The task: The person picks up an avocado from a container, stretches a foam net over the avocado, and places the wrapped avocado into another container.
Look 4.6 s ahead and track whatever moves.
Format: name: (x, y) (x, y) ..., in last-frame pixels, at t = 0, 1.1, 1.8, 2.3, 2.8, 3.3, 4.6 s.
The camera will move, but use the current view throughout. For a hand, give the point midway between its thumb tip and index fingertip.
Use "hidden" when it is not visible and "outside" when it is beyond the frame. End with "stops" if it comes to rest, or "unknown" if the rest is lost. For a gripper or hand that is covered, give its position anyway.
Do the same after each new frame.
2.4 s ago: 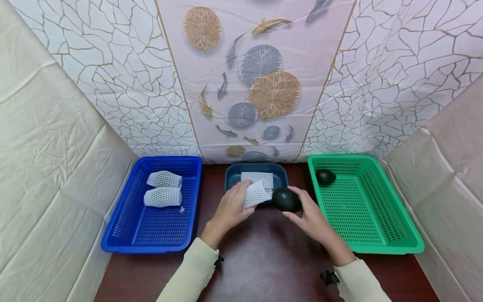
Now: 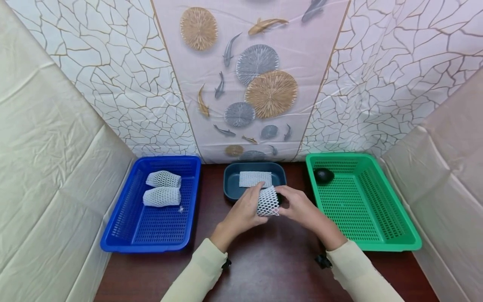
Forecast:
dark green avocado: (273, 200) (267, 201) (268, 203) (262, 201) (250, 189) (226, 182) (173, 198)
white foam net sleeve: (267, 201) (267, 201) (268, 203) (264, 201) (251, 189) (228, 182) (176, 198)
left hand: (271, 198) (265, 201) (267, 201) (264, 198) (250, 188) (228, 182) (176, 198)
right hand: (277, 198) (279, 198) (271, 203) (272, 201) (269, 195) (245, 205) (198, 229)

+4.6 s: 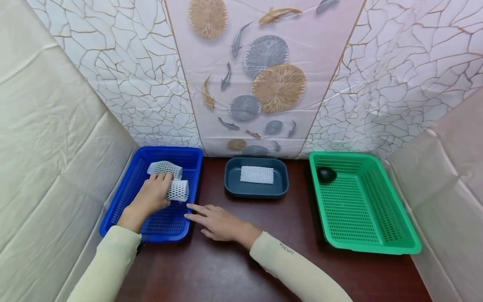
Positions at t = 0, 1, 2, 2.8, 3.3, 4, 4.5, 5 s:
dark green avocado: (174, 190) (165, 200) (159, 205) (162, 206) (152, 208) stops
white foam net sleeve: (177, 190) (167, 200) (161, 205) (164, 205) (153, 207) stops
left hand: (177, 190) (166, 196) (162, 197) (165, 202) (169, 195) (198, 176) (225, 177) (245, 183)
right hand: (198, 222) (198, 224) (197, 224) (197, 225) (205, 219) (242, 199) (272, 192) (299, 183)

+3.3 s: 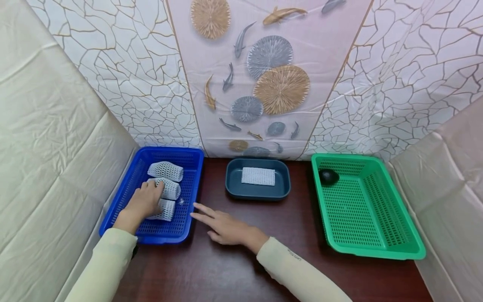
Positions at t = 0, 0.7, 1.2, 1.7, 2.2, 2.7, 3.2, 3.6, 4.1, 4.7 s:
left hand: (169, 196) (199, 178) (226, 179) (247, 185) (254, 191) (257, 193) (253, 195) stops
right hand: (205, 221) (244, 202) (274, 194) (302, 186) (320, 180) (333, 177) stops

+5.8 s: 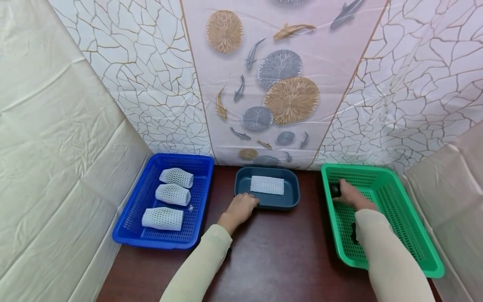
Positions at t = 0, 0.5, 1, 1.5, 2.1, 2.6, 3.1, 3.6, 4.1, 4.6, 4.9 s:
dark green avocado: (336, 190) (337, 190) (340, 188) (343, 185) (336, 186) (315, 196) (296, 216) (287, 228) (287, 234) stops
right hand: (339, 190) (341, 191) (342, 189) (345, 186) (337, 185) (317, 195) (298, 215) (291, 226) (291, 231) stops

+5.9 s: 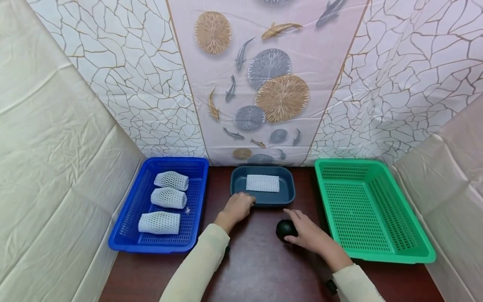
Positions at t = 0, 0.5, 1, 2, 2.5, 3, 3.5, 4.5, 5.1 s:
white foam net sleeve: (263, 183) (263, 183) (263, 183) (264, 183) (266, 183) (267, 181) (269, 176) (275, 183) (277, 188)
left hand: (257, 203) (263, 194) (264, 187) (260, 188) (262, 184) (262, 179) (261, 175) (266, 180) (271, 184)
right hand: (288, 221) (286, 208) (282, 191) (278, 184) (279, 185) (281, 183) (291, 178) (292, 187) (292, 190)

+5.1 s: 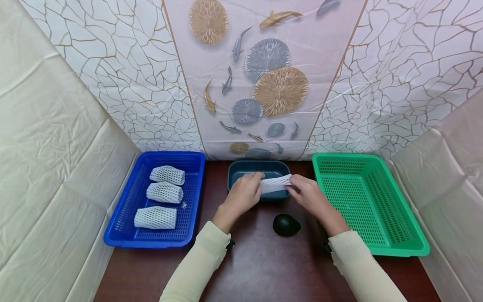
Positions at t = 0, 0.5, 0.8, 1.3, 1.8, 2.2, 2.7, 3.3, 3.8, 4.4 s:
white foam net sleeve: (275, 184) (278, 187) (277, 192) (271, 193) (273, 193) stops
left hand: (269, 179) (280, 182) (279, 181) (270, 175) (273, 180) (277, 189) (273, 186) (271, 186) (278, 189) (277, 194)
right hand: (290, 186) (288, 187) (287, 191) (287, 201) (287, 199) (284, 196) (286, 195) (289, 202) (289, 198) (286, 199)

